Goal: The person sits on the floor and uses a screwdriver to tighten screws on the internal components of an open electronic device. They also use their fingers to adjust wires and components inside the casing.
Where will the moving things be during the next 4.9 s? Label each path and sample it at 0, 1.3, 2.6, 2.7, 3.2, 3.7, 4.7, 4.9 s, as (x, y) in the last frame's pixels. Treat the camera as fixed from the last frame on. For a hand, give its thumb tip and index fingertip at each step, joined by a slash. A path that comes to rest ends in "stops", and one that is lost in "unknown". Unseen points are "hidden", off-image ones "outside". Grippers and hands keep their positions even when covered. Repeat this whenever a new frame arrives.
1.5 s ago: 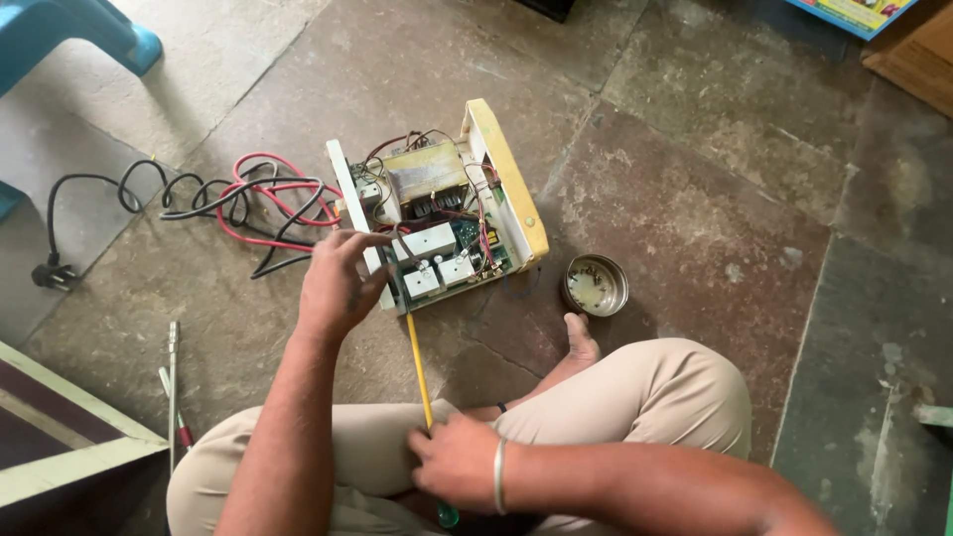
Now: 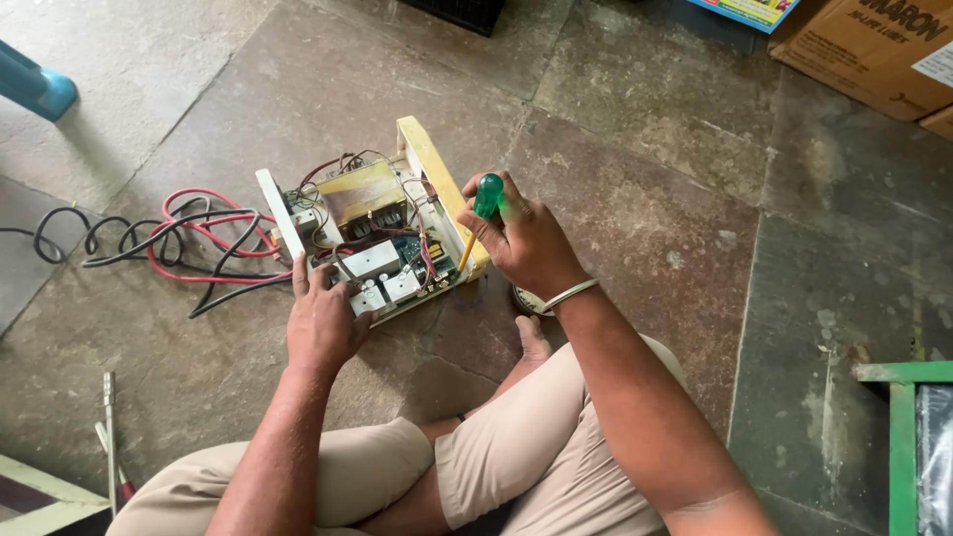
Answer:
screwdriver with green handle and yellow shaft: (472, 240) (464, 239) (480, 232) (469, 222) (475, 210) (468, 255) (406, 418) (378, 422)
left hand: (371, 317)/(351, 290) (368, 314)/(351, 290) (372, 314)/(351, 287) (369, 313)/(351, 287) (354, 297)/(358, 297) (351, 296)/(335, 279) (277, 248)/(259, 231) (258, 232)/(239, 214)
right hand: (461, 212)/(474, 189) (451, 221)/(459, 155) (506, 216)/(509, 210) (497, 197)/(506, 199) (498, 208)/(509, 191) (478, 257)/(481, 242) (415, 422)/(404, 414) (396, 426)/(389, 421)

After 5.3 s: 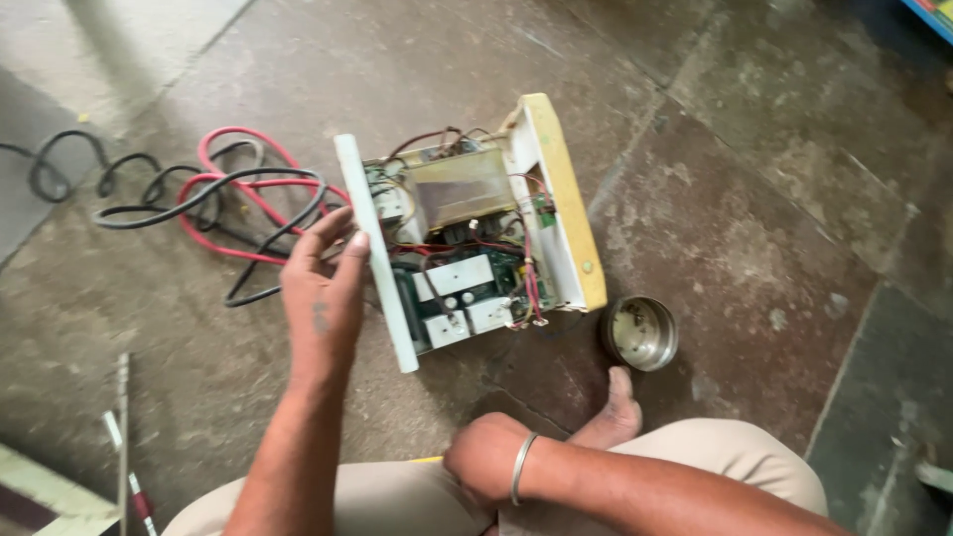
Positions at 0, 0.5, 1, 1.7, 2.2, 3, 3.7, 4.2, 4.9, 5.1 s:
screwdriver with green handle and yellow shaft: (439, 459) (413, 453) (469, 450) stops
left hand: (362, 237)/(348, 208) (384, 251)/(354, 215) (397, 263)/(356, 208) (396, 269)/(355, 206) (399, 267)/(375, 225) (411, 276)/(385, 232) (403, 269)/(381, 233) (394, 277)/(372, 238) (401, 271)/(379, 235) (418, 281)/(379, 235)
right hand: (463, 484)/(462, 470) (443, 490)/(432, 456) (610, 325)/(604, 311) (671, 328)/(656, 318) (640, 337)/(638, 324) (655, 321)/(640, 305) (651, 332)/(635, 311) (641, 345)/(639, 331) (621, 334)/(628, 328) (631, 316)/(638, 320)

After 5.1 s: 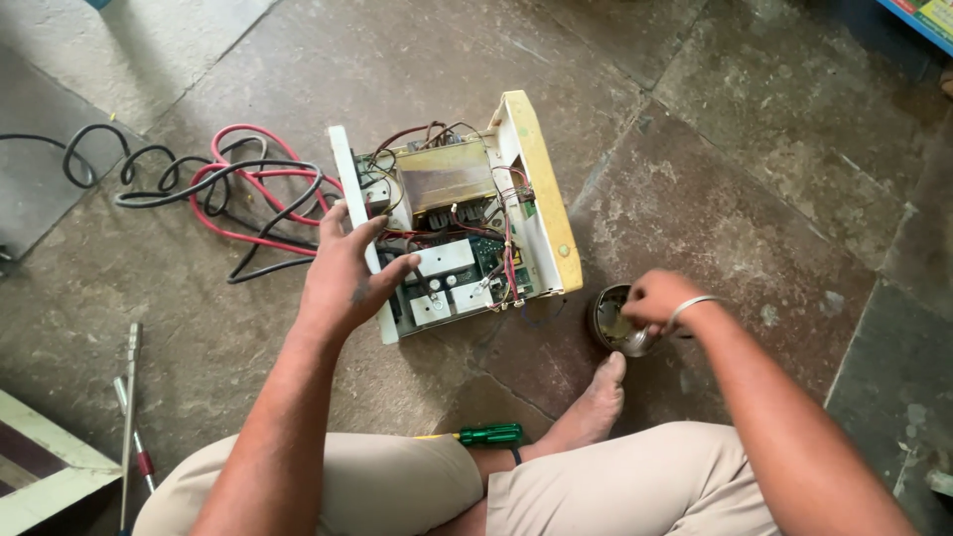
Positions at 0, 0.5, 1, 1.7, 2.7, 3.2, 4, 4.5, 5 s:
small metal bolt: hidden (530, 292) (451, 299) (437, 298) (435, 302) (433, 306) hidden hidden hidden
left hand: (416, 262)/(381, 220) (428, 280)/(399, 231) (429, 283)/(402, 232) (436, 283)/(407, 236) (439, 282)/(409, 234) (440, 284)/(411, 237) (435, 283)/(416, 239) (418, 264)/(420, 234) (425, 270)/(420, 237)
right hand: (628, 308)/(635, 314) (548, 290)/(535, 282) (453, 304)/(448, 296) (441, 305)/(441, 291) (440, 312)/(437, 295) (441, 313)/(436, 302) (444, 302)/(449, 290) (442, 300)/(453, 296) (443, 310)/(443, 290)

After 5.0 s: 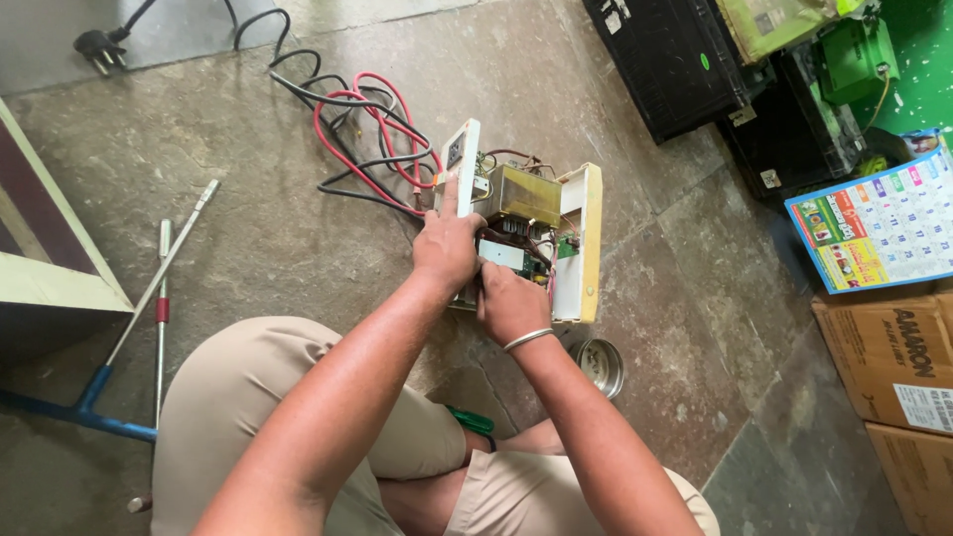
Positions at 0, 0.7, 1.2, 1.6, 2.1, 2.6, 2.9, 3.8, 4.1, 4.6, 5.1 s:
left hand: (475, 253)/(485, 226) (477, 264)/(480, 227) (476, 262)/(481, 227) (478, 260)/(484, 224) (489, 268)/(485, 221) (518, 270)/(512, 246) (510, 275)/(526, 272) (490, 261)/(504, 238) (487, 262)/(499, 239) (487, 266)/(499, 248) (478, 263)/(491, 270)
right hand: (481, 288)/(485, 274) (486, 283)/(486, 278) (485, 284)/(484, 279) (485, 277)/(482, 276) (477, 297)/(493, 307) (586, 357)/(588, 349) (583, 354)/(585, 349) (524, 283)/(515, 271) (518, 283)/(510, 273) (520, 281)/(514, 266) (513, 280)/(505, 270)

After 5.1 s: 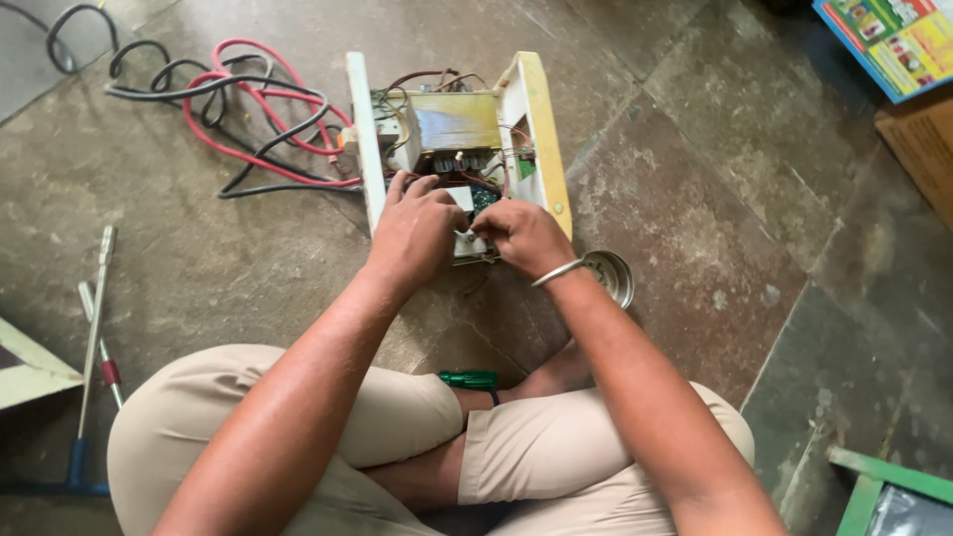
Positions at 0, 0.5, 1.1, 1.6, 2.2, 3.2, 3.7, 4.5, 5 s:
left hand: (442, 228)/(460, 229) (467, 235)/(466, 221) (484, 233)/(479, 227) (487, 237)/(483, 228) (485, 241)/(481, 231) (476, 242)/(474, 228) (480, 243)/(471, 225) (478, 213)/(464, 201) (433, 169)/(421, 144)
right hand: (490, 230)/(476, 224) (495, 220)/(479, 217) (495, 218)/(484, 219) (488, 216)/(480, 220) (487, 213)/(479, 216) (486, 211)/(483, 216) (485, 216)/(481, 214) (591, 251)/(588, 243) (585, 291)/(588, 285)

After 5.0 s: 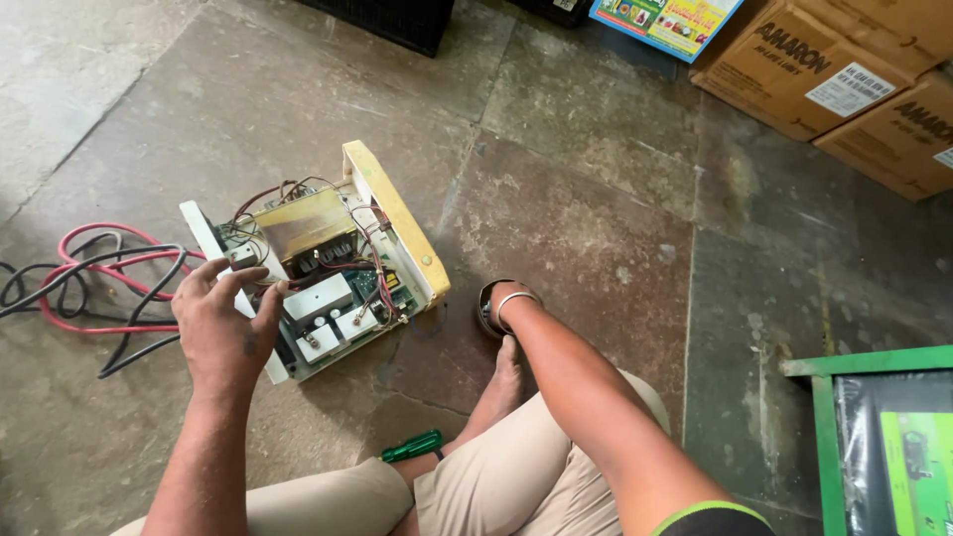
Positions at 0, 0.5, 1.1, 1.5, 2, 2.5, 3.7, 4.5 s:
left hand: (281, 289)/(261, 273) (275, 287)/(254, 270) (280, 287)/(258, 269) (281, 289)/(260, 268) (284, 291)/(259, 272) (258, 291)/(250, 276) (284, 292)/(281, 292) (220, 308)/(238, 313)
right hand: (501, 318)/(503, 310) (496, 312)/(500, 311) (498, 322)/(511, 326) (497, 315)/(500, 310) (499, 317)/(502, 309) (487, 315)/(495, 305) (443, 280)/(452, 274) (376, 292)/(380, 314)

